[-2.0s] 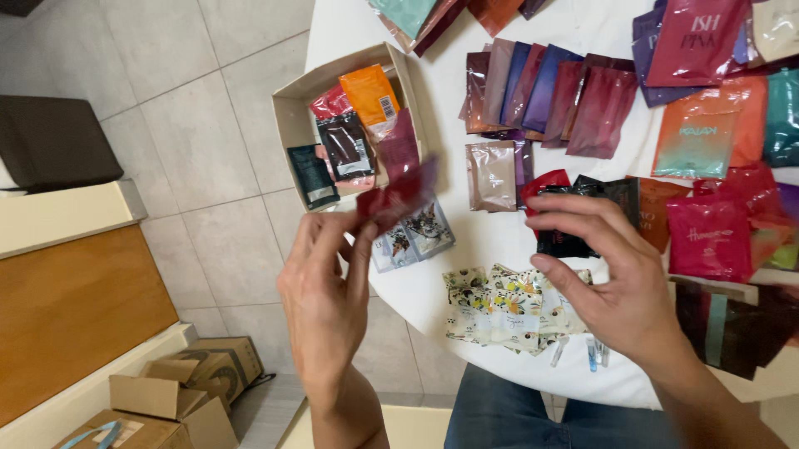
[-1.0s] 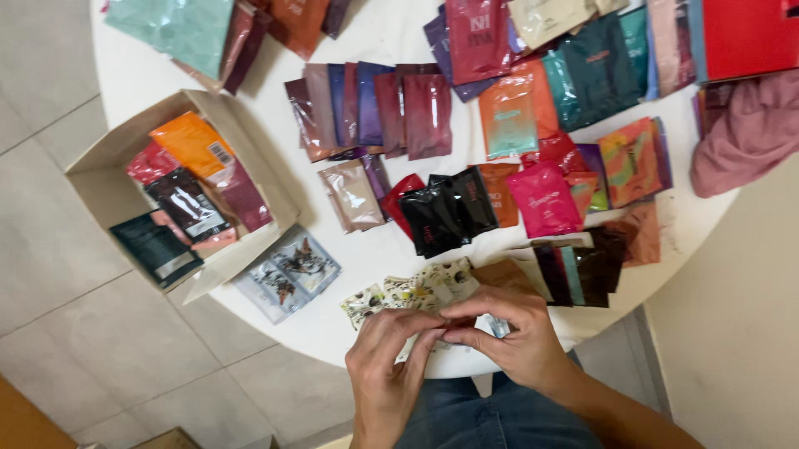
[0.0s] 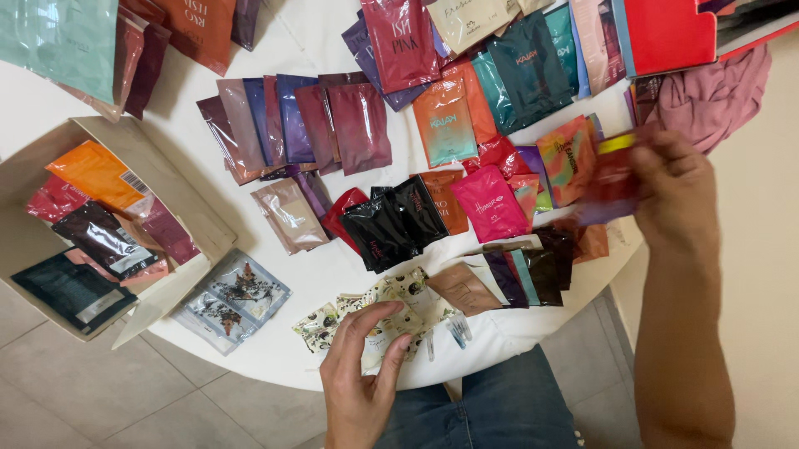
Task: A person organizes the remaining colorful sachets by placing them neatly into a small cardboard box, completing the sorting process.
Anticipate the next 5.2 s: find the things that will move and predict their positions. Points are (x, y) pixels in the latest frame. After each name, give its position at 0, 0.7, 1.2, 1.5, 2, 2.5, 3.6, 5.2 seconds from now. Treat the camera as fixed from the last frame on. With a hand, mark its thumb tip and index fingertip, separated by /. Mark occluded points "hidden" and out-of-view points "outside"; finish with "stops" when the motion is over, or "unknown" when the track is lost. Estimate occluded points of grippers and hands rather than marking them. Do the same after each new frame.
burgundy Humor sachet with yellow sticker: (612, 178) (537, 188) stops
mauve sachet: (166, 231) (166, 231) (166, 231) (166, 231) (287, 285) (385, 240) (400, 266) (374, 64)
left hand: (405, 335)/(395, 310) (390, 338)/(381, 315) (316, 362)/(301, 339) (147, 269)/(132, 281) (324, 315)/(308, 320) (432, 339)/(421, 315) (352, 311)/(366, 273) (140, 236)/(76, 255)
right hand: (633, 156)/(648, 142) (554, 166)/(572, 149) (489, 192)/(527, 137) (543, 192)/(536, 176) (330, 328)/(302, 262) (389, 244)/(383, 215) (427, 253)/(430, 236) (391, 162)/(397, 97)

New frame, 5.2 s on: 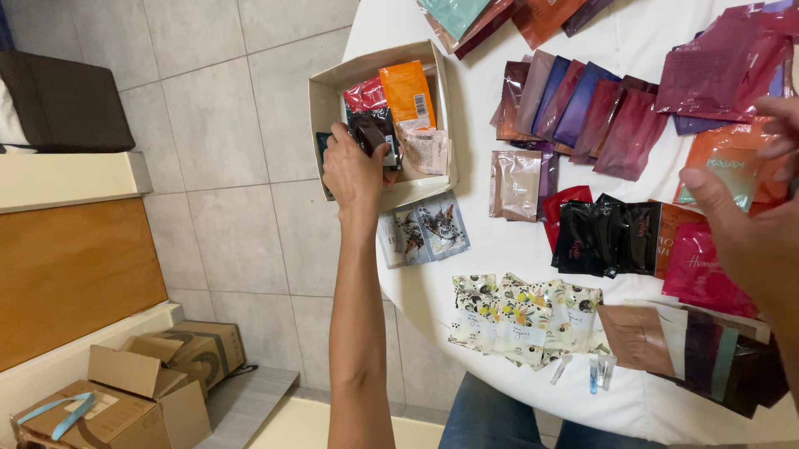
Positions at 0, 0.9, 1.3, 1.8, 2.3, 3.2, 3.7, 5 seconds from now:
black and dark green Kaiak sachet: (373, 135) (752, 222) outside stops
orange sachet: (407, 95) (407, 95) (407, 95) (413, 91) (625, 231) (505, 255) (500, 242) outside
left hand: (387, 147)/(349, 140) (627, 336)/(621, 307) (541, 294)/(533, 267) (412, 84)/(386, 88) (663, 294)/(651, 269) (482, 306)/(475, 289) (418, 219)/(413, 208) outside
right hand: (694, 166)/(755, 108) (789, 225)/(787, 209) outside (746, 261)/(778, 242) (655, 271)/(611, 253) (513, 256)/(520, 244) (590, 279)/(613, 244) outside

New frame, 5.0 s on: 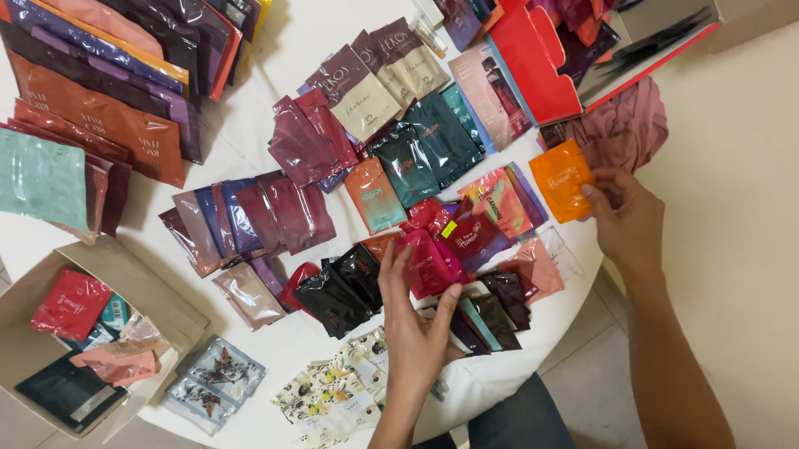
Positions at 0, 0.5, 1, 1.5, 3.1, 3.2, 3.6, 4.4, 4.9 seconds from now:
orange sachet: (564, 181) (521, 176) hidden hidden (534, 199) stops
red sachet: (71, 304) (71, 304) (71, 304) (70, 313) (546, 164) (547, 163) hidden hidden (545, 179)
light turquoise Kaiak sachet: (116, 312) (116, 312) (116, 312) (116, 312) (116, 312) (116, 312) (116, 312) (29, 346) (352, 351)
left hand: (454, 286)/(412, 245) (471, 284)/(432, 245) (56, 394)/outside (91, 336)/(33, 321) (538, 192)/(542, 184) (534, 199)/(547, 185) (229, 375)/(177, 366) (31, 372)/(26, 378) (304, 380)/(306, 343)
right hand: (587, 187)/(591, 178) (526, 190)/(542, 179) (412, 244)/(413, 207) (312, 332)/(305, 306) (557, 173)/(557, 164) (547, 177)/(548, 157) (496, 176)/(493, 157) (369, 310)/(373, 291) (378, 345)/(380, 331)

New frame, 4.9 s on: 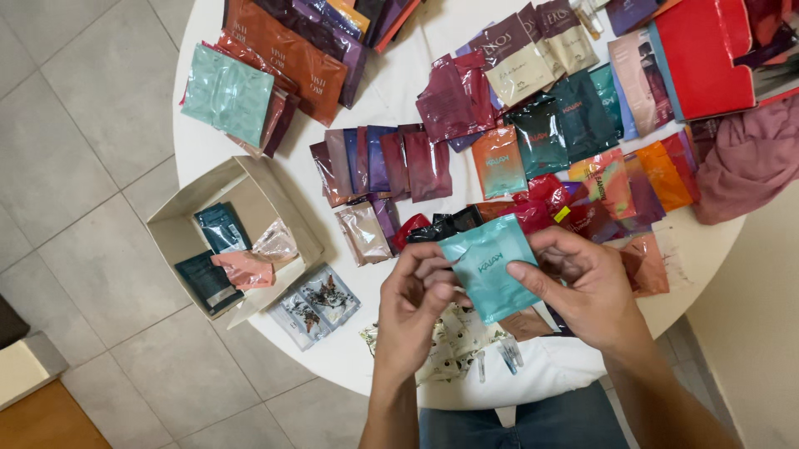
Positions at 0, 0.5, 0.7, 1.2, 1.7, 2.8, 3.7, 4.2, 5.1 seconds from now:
light turquoise Kaiak sachet: (494, 268) (534, 256) (600, 223) (585, 100) hidden (591, 111) stops
dark teal Kaiak Aero sachet: (223, 228) (223, 228) (223, 228) (223, 228) (223, 228) (485, 268) (517, 330) (516, 309) (546, 301)
left hand: (457, 279)/(451, 255) (536, 273)/(534, 269) (639, 288)/(624, 246) (506, 316)/(497, 290) (227, 244)/(201, 233) (484, 291)/(460, 264) (451, 305)/(572, 301) (506, 312)/(499, 295) (521, 284)/(526, 285)
right hand: (510, 272)/(512, 261) (566, 296)/(582, 246) (611, 229)/(597, 223) (553, 121)/(573, 112) (548, 248)/(546, 226) (504, 271)/(514, 264) (509, 349)/(515, 346) (523, 320)/(524, 295) (536, 308)/(548, 284)

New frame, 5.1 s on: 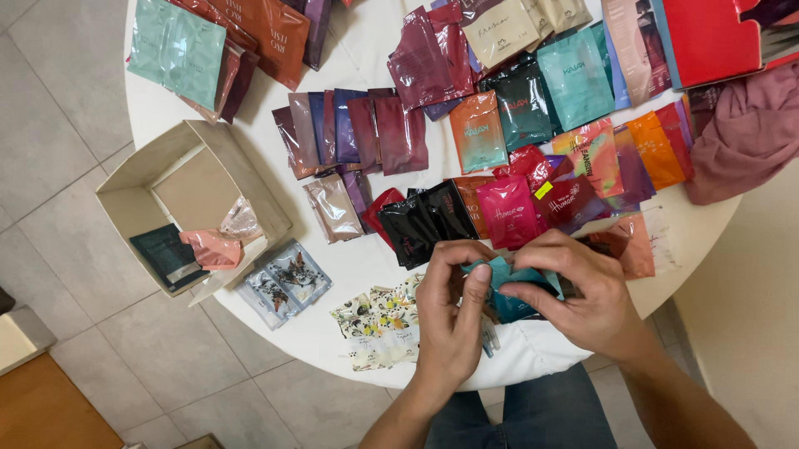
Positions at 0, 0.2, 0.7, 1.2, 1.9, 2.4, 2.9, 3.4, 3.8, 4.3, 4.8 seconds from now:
dark teal Kaiak Aero sachet: (512, 284) (502, 282) (502, 276) (506, 279) (493, 273) (470, 132) (464, 134) stops
peach patterned sachet: (240, 221) (240, 221) (240, 221) (240, 221) (240, 221) (240, 221) (233, 221) (346, 295) (457, 203) (486, 227) (450, 214)
left hand: (480, 266)/(488, 266) (475, 272)/(477, 270) (482, 282)/(487, 288) (504, 276)/(493, 278) (503, 283)/(489, 259) (354, 278)/(325, 246) (214, 247)/(211, 216) (312, 293)/(295, 299) (438, 240)/(425, 217) (443, 245)/(445, 227) (437, 238)/(430, 247)
right hand: (501, 292)/(514, 266) (497, 310)/(515, 265) (513, 291)/(554, 262) (522, 279)/(539, 275) (507, 282)/(518, 230) (474, 127)/(492, 120) (463, 169)/(480, 153) (374, 270)/(359, 234) (455, 226)/(476, 206) (487, 242)/(536, 186) (469, 268)/(479, 210)

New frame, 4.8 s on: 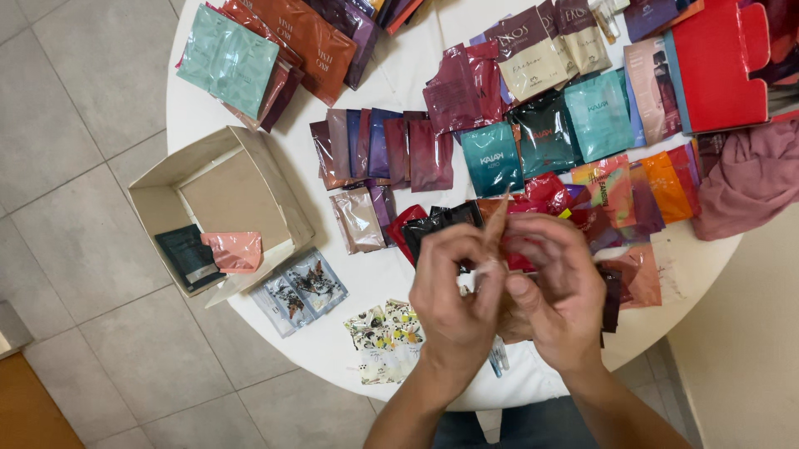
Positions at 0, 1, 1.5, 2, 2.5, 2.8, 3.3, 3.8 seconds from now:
peach patterned sachet: (494, 228) (453, 297) (350, 281) (363, 271) (378, 272) stops
salmon pink sachet: (232, 251) (232, 251) (232, 251) (242, 247) (351, 247) (479, 246) (517, 254) (543, 286)
left hand: (487, 249)/(482, 257) (462, 375)/(450, 322) (356, 286)/(357, 284) (225, 254)/(223, 232) (324, 269)/(331, 253) (418, 244)/(382, 184) (510, 250)/(493, 244) (540, 285)/(550, 268)
right hand: (514, 279)/(522, 226) (464, 314)/(466, 293) (346, 330)/(349, 295) (353, 333)/(357, 292) (404, 292)/(406, 234) (484, 255)/(490, 238) (564, 237)/(542, 230) (535, 295)/(542, 271)

